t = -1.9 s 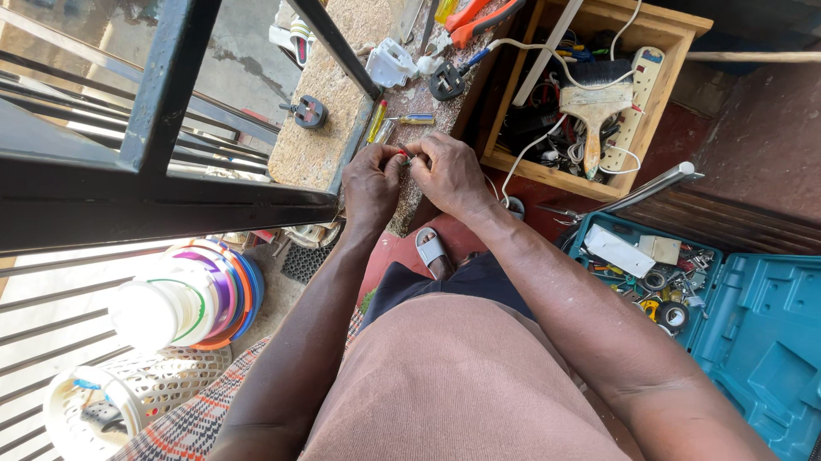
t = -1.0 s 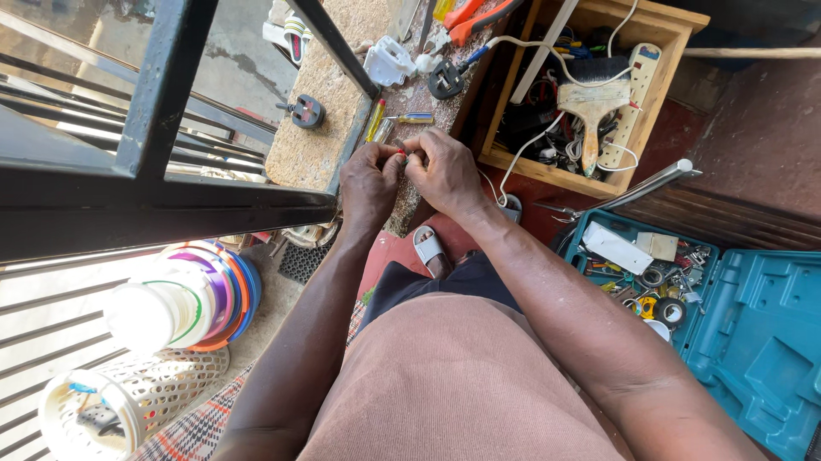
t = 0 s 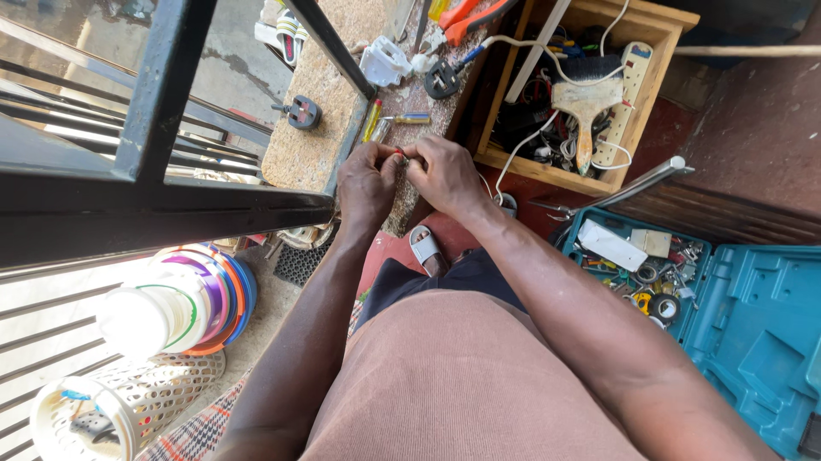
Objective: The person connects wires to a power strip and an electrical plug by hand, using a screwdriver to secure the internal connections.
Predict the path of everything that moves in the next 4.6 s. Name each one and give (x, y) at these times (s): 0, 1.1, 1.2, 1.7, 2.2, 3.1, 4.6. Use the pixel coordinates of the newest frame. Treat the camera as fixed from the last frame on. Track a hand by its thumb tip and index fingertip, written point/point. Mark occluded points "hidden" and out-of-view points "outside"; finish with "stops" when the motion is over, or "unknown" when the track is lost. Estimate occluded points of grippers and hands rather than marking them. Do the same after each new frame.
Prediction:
small red plastic fuse holder: (399, 151) (397, 137) (397, 141) (392, 142) (388, 143) (373, 167) (395, 146)
flat metal blade: hidden hidden hidden (415, 134) (432, 132) hidden (403, 139)
left hand: (399, 157)/(393, 157) (388, 150)/(397, 148) (386, 152)/(398, 146) (400, 158)/(402, 152) (381, 150)/(385, 145) (368, 172)/(369, 171) (392, 149)/(390, 146)
right hand: (413, 160)/(412, 153) (413, 135)/(410, 133) (409, 135)/(406, 136) (400, 151)/(408, 145) (421, 148)/(430, 148) (408, 130)/(392, 132) (412, 149)/(410, 138)

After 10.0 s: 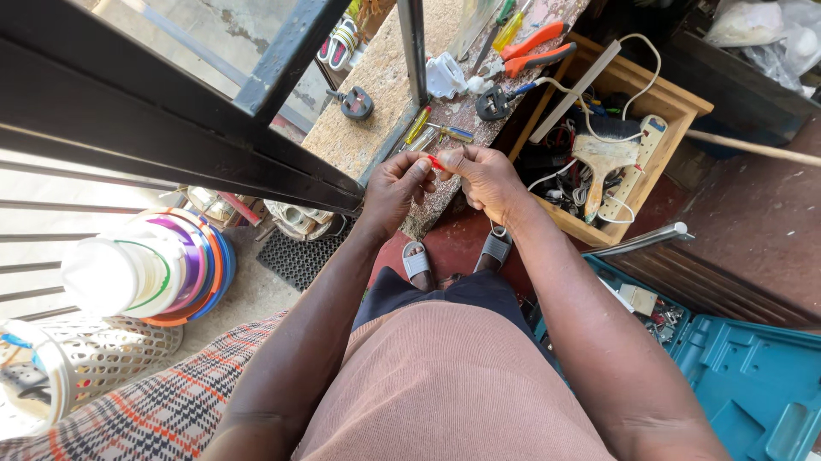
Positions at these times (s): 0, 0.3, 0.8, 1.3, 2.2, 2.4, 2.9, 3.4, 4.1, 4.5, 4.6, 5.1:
small red plastic fuse holder: (435, 163) (440, 159) (437, 173) (436, 174) (440, 173) stops
flat metal blade: hidden hidden (463, 166) (449, 171) (445, 167) (443, 166) (440, 171) (438, 170) (440, 170) (438, 169) (439, 171) hidden
left hand: (426, 162)/(434, 162) (435, 171)/(429, 156) (438, 182)/(430, 175) stops
right hand: (448, 152)/(449, 164) (451, 156)/(449, 163) (457, 178)/(446, 176) (460, 180)/(461, 174) (449, 178)/(449, 172) stops

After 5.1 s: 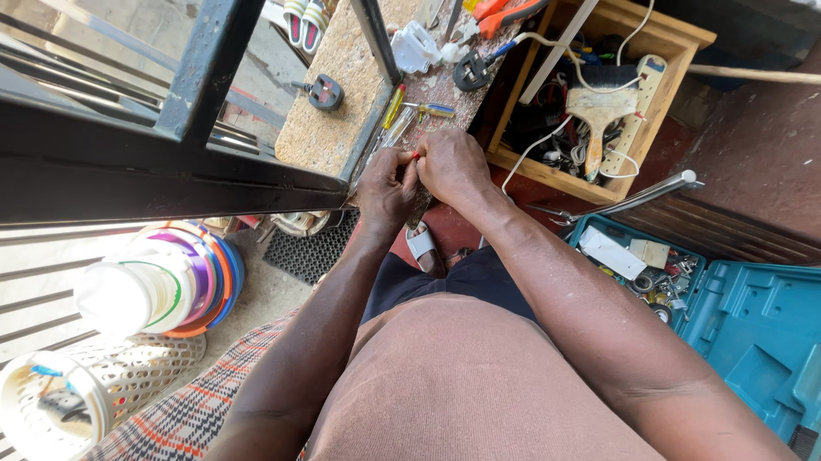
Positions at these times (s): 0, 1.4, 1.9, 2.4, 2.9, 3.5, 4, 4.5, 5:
small red plastic fuse holder: (416, 156) (479, 85) (479, 59) (476, 52) (479, 48) (474, 46) (476, 47) stops
black plug with blue-taped white cord: (471, 73) (471, 73) (475, 46) (478, 45) (482, 40) (484, 44) stops
left hand: (414, 159)/(406, 157) (460, 95)/(457, 90) (467, 65)/(463, 38) (471, 64)/(467, 45) (475, 63)/(476, 43) (480, 56)/(469, 47) (481, 54)/(466, 44) (483, 59)/(475, 55) (471, 66)/(465, 46)
right hand: (423, 159)/(422, 155) (488, 92)/(485, 84) (488, 64)/(486, 60) (484, 56)/(498, 52) (481, 58)/(494, 56) (497, 59)/(488, 47) (495, 67)/(483, 33) stops

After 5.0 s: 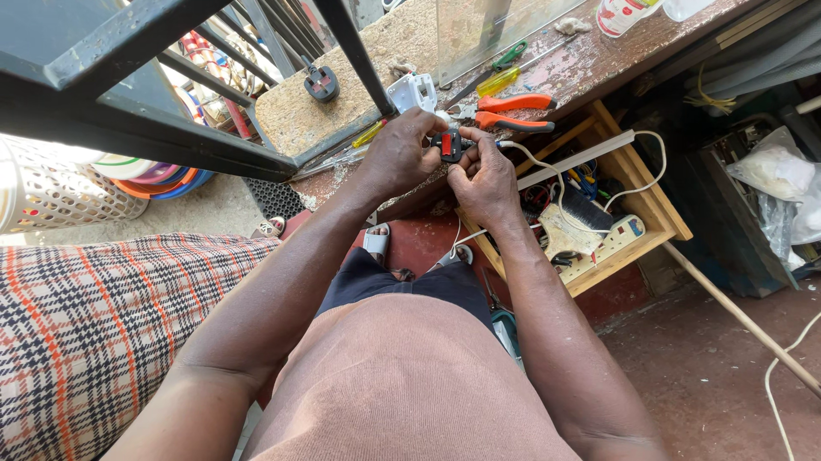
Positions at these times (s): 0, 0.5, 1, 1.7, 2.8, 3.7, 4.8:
small red plastic fuse holder: (446, 143) (447, 140) (446, 142) (445, 144) (475, 154) (469, 156) (466, 155)
black plug with blue-taped white cord: (450, 145) (454, 144) (453, 145) (453, 145) (471, 148) (468, 157) (465, 156)
left hand: (434, 151)/(440, 132) (445, 151)/(443, 134) (445, 151)/(446, 139) (444, 156)/(443, 126) (463, 156)/(458, 136) (459, 155)/(460, 149) (455, 155)/(461, 146)
right hand: (454, 168)/(463, 132) (454, 168)/(463, 130) (451, 168)/(461, 131) (466, 156)/(467, 130) (485, 151)/(481, 142) (481, 154)/(474, 150) (477, 153)/(475, 145)

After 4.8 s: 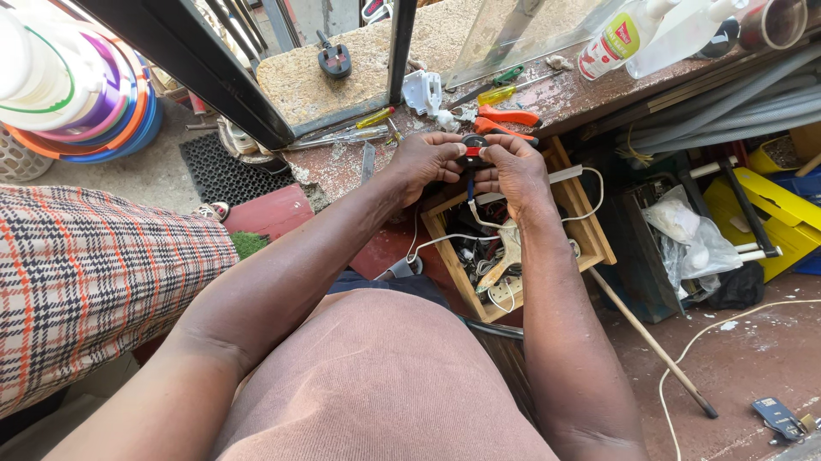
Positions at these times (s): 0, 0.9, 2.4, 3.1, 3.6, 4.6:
small red plastic fuse holder: (472, 151) (471, 138) (351, 150) (360, 151) (365, 150) (366, 162)
black plug with blue-taped white cord: (472, 151) (467, 136) (459, 132) stops
left hand: (463, 149)/(467, 143) (459, 140)/(460, 120) (340, 144)/(348, 143) (356, 150)/(358, 144) (363, 153)/(363, 145) (363, 159)/(362, 151)
right hand: (486, 149)/(482, 143) (476, 143)/(485, 138) (364, 173)/(378, 168) (372, 175)/(380, 168) (362, 171)/(371, 169) (367, 169)/(372, 166)

